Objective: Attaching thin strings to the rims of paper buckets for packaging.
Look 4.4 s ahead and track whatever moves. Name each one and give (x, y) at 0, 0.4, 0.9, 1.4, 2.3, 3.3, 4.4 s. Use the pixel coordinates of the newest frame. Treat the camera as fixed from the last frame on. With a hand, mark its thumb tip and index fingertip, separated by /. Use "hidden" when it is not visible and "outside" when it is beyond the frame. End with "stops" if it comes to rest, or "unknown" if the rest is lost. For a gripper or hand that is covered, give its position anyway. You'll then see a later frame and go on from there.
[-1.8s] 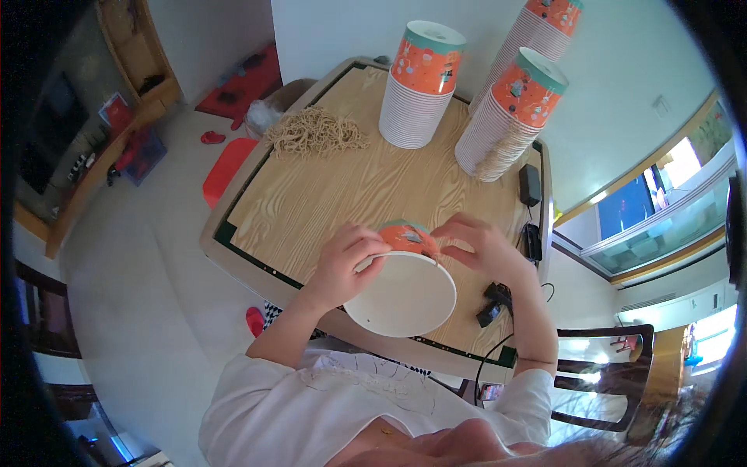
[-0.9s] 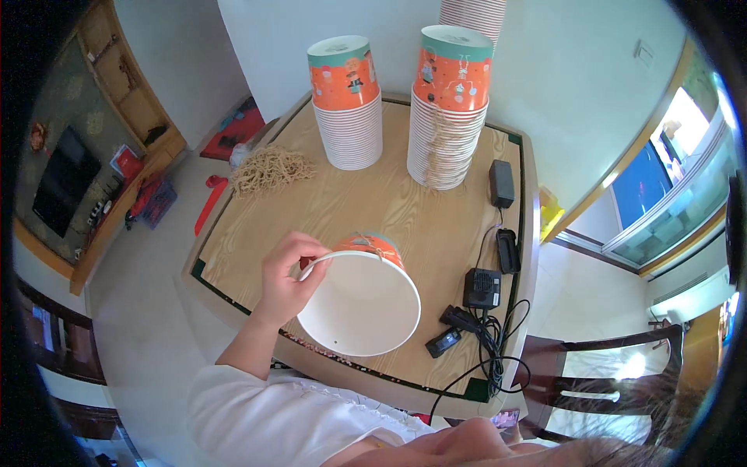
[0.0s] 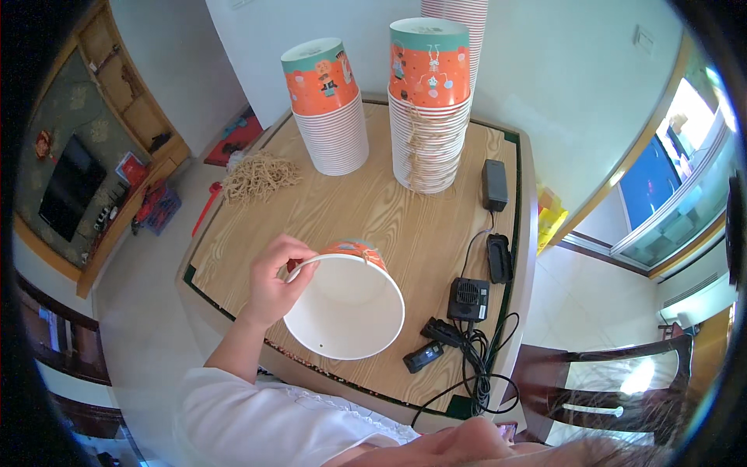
orange paper bucket with white interior: (345, 300) (345, 300) (344, 299) (305, 294) (251, 299) (239, 326) (254, 301)
thin tan string: (362, 251) (361, 251) (360, 251) (322, 249) (272, 263) (252, 296) (249, 270)
left hand: (313, 263)/(311, 260) (313, 263)/(309, 260) (313, 261)/(311, 258) (278, 262)/(273, 259) (237, 278)/(228, 271) (248, 298)/(251, 291) (244, 278)/(249, 273)
right hand: (517, 430)/(505, 435) (517, 429)/(507, 436) (524, 421)/(516, 431) (585, 404)/(589, 409) (290, 269)/(277, 246) (258, 309)/(252, 295) (292, 265)/(278, 249)

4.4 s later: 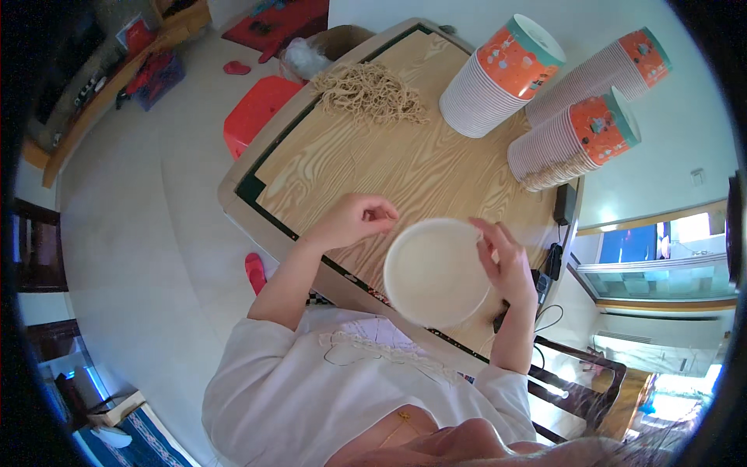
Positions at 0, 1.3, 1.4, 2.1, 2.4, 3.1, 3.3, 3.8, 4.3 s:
orange paper bucket with white interior: (438, 272) (426, 246) (421, 245) (390, 262) (390, 262) (386, 255) stops
thin tan string: (398, 222) (338, 232) (340, 236) (413, 231) (412, 230) (384, 266) (381, 267) (379, 269) (375, 269)
left hand: (390, 230)/(394, 224) (334, 237)/(337, 228) (333, 239)/(335, 230) (409, 234)/(403, 231) (405, 230)/(403, 223) (409, 226)/(404, 223) (409, 224)/(405, 221) stops
right hand: (484, 246)/(477, 227) (467, 235)/(464, 203) (468, 240)/(465, 207) (416, 243)/(421, 226) (430, 233)/(430, 226) (432, 218)/(427, 214) (430, 217)/(424, 213) (425, 220)/(419, 210) (424, 219)/(418, 210)

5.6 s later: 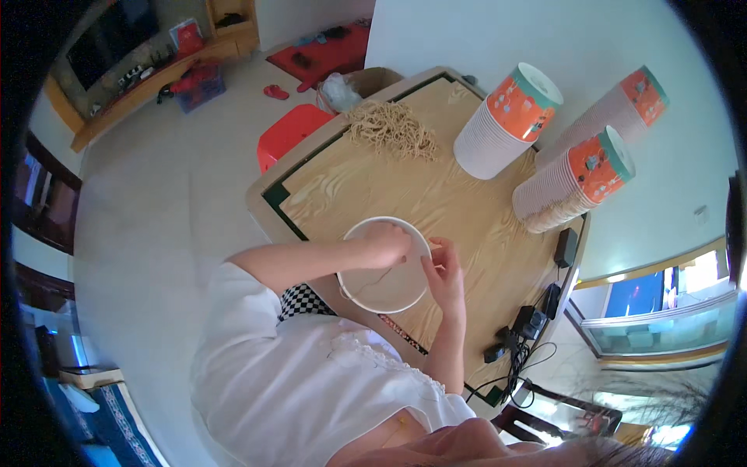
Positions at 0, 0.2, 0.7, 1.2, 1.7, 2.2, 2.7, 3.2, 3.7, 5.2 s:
thin tan string: (376, 281) (363, 281) (383, 265) (399, 251) (375, 235) (397, 248) (424, 259) (420, 260) (423, 256) (424, 256)
left hand: (399, 259)/(393, 253) (384, 268)/(384, 258) (393, 262)/(394, 258) (395, 257)/(395, 255) (382, 240)/(383, 236) (394, 245)/(403, 229) (419, 262)/(415, 259) (417, 264)/(412, 261) (417, 259)/(417, 255) (421, 260)/(419, 254)
right hand: (426, 258)/(431, 243) (419, 261)/(428, 246) (424, 265)/(442, 242) (405, 259)/(409, 250) (399, 240)/(406, 230) (423, 255)/(426, 252) (438, 261)/(442, 259) (427, 265)/(431, 258) (426, 263)/(430, 258) (446, 254)/(443, 255)

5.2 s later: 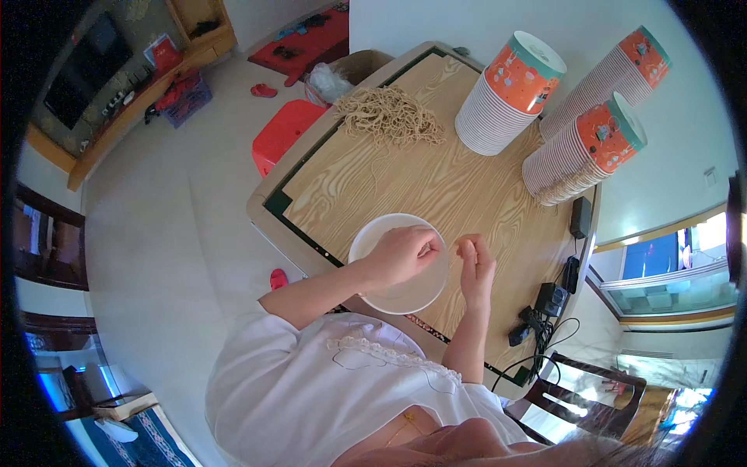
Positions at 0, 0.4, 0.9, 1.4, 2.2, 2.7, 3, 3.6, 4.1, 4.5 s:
left hand: (436, 255)/(434, 249) (429, 251)/(425, 250) (429, 246)/(426, 246) (430, 247)/(427, 245) (429, 247)/(425, 245) (426, 255)/(424, 251) (433, 265)/(434, 262) (435, 261)/(435, 257) (422, 251)/(419, 249) (426, 251)/(424, 249)
right hand: (461, 244)/(458, 245) (450, 249)/(445, 239) (447, 250)/(442, 240) (444, 250)/(441, 240) (443, 251)/(439, 240) (452, 258)/(453, 244) (438, 267)/(444, 254) (446, 257)/(446, 260) (445, 252)/(442, 247) (441, 254)/(437, 247)

